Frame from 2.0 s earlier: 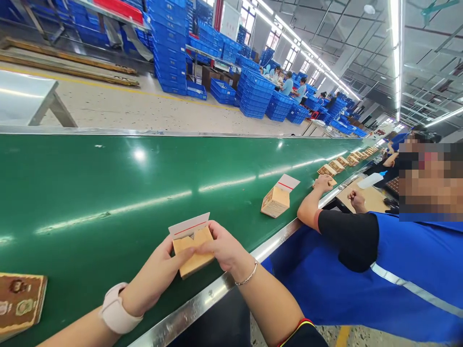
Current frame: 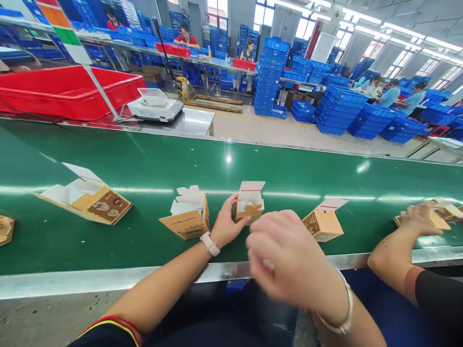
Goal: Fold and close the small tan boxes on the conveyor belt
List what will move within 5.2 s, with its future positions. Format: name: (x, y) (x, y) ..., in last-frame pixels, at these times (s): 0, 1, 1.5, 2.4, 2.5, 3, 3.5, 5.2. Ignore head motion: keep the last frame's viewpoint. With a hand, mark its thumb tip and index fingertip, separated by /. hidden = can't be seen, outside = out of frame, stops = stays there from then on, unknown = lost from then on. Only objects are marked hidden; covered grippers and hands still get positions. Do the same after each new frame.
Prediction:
small tan box: (250, 204) (277, 223) (402, 224) stops
small tan box: (187, 218) (187, 218) (187, 218) (271, 216) (269, 218) (287, 227) (296, 225) (353, 224)
small tan box: (90, 200) (90, 200) (90, 200) (90, 200) (90, 200) (90, 200) (90, 200) (249, 221)
left hand: (251, 217)/(238, 197) (278, 220)/(272, 210) (244, 279)/(249, 268) (268, 256)/(272, 229) (257, 261)/(266, 244) (279, 237)/(282, 229) (291, 227)/(288, 215) (245, 212)/(240, 202)
right hand: (250, 251)/(243, 261) (277, 220)/(284, 213) (276, 254)/(282, 242) (267, 227)/(279, 211) (278, 217)/(281, 206) (300, 239)/(285, 219) (296, 224)/(305, 217) (247, 220)/(258, 210)

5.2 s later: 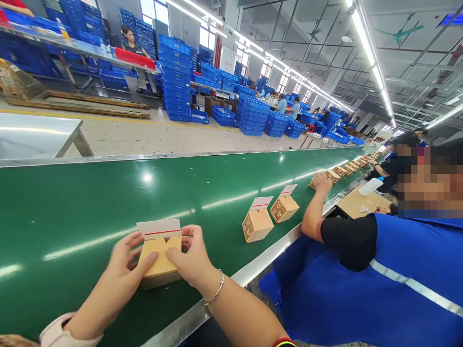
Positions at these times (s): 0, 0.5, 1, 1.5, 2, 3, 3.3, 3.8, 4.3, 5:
small tan box: (159, 258) (186, 246) (198, 234) (218, 222) (214, 220) stops
small tan box: hidden hidden hidden hidden (117, 274) (193, 247) (182, 239) stops
small tan box: outside outside outside outside outside outside outside (109, 247) (145, 235) (275, 198)
left hand: (155, 247)/(148, 235) (193, 236)/(190, 224) outside (74, 322)/(54, 301) (174, 276)/(138, 251) (212, 233)/(208, 226) (195, 259)/(186, 236) (97, 267)/(111, 234) (154, 228)/(139, 224) (151, 283)/(144, 261)
right hand: (163, 254)/(180, 232) (200, 219)/(201, 214) (229, 248)/(224, 236) (216, 232)/(219, 220) (194, 280)/(202, 255) (216, 233)/(221, 218) (247, 234)/(258, 220) (130, 273)/(138, 226) (166, 218)/(175, 213) (186, 231)/(208, 202)

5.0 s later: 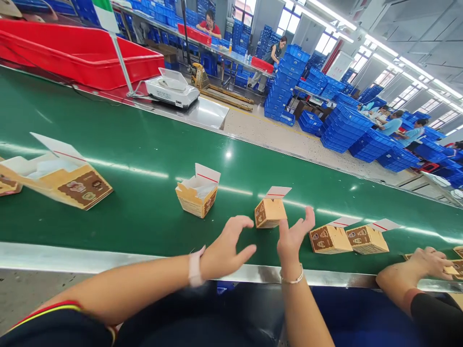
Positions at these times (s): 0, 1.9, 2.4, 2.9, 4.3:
small tan box: (65, 181) hidden (266, 228) (280, 233) (360, 243)

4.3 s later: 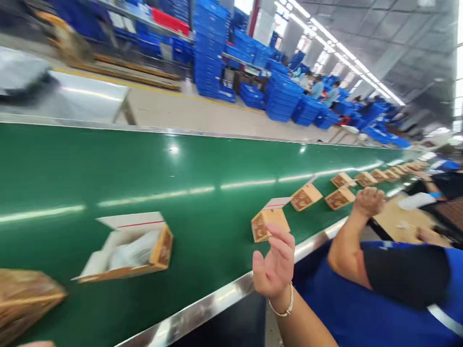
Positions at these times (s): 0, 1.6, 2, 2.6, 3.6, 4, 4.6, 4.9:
small tan box: (130, 251) (210, 235) (221, 229) (238, 225) (290, 206) stops
small tan box: (25, 299) (25, 299) (25, 299) (25, 299) (25, 299) (225, 232) (250, 215) (261, 218)
right hand: (256, 250)/(264, 236) (205, 239)/(222, 235) (219, 228)/(227, 214) (237, 216)/(242, 210) (266, 266)/(264, 255) (218, 265)/(243, 215) (246, 229)/(249, 211) (255, 222)/(253, 220)

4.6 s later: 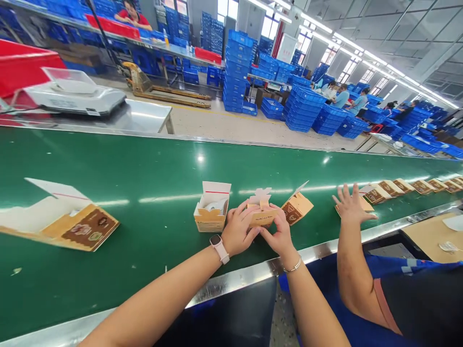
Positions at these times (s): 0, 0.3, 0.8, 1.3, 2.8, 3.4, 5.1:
small tan box: (260, 212) (271, 217) (275, 210) (283, 213) (366, 198) stops
small tan box: (212, 212) (212, 212) (212, 212) (212, 212) (212, 212) (289, 215) (297, 211)
left hand: (257, 226)/(261, 211) (264, 214)/(267, 213) (281, 255)/(289, 241) (283, 230)/(281, 219) (294, 235)/(299, 219) (265, 223)/(277, 213) (298, 215)/(292, 201)
right hand: (256, 226)/(261, 210) (265, 221)/(264, 219) (301, 200)/(277, 197) (288, 223)/(279, 214) (311, 209)/(312, 200) (280, 226)/(286, 207) (297, 197)/(303, 201)

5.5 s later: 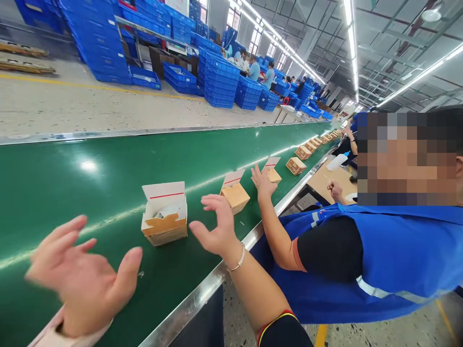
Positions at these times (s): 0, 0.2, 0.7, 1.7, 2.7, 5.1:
small tan box: (165, 220) (173, 220) (192, 209) (216, 193) stops
small tan box: hidden hidden (1, 301) (1, 301) (140, 232) (216, 187)
right hand: (192, 219)/(203, 199) (160, 241)/(170, 199) (193, 201)/(208, 191) (91, 284)/(96, 244) (197, 213)/(194, 191) (97, 251)/(111, 232)

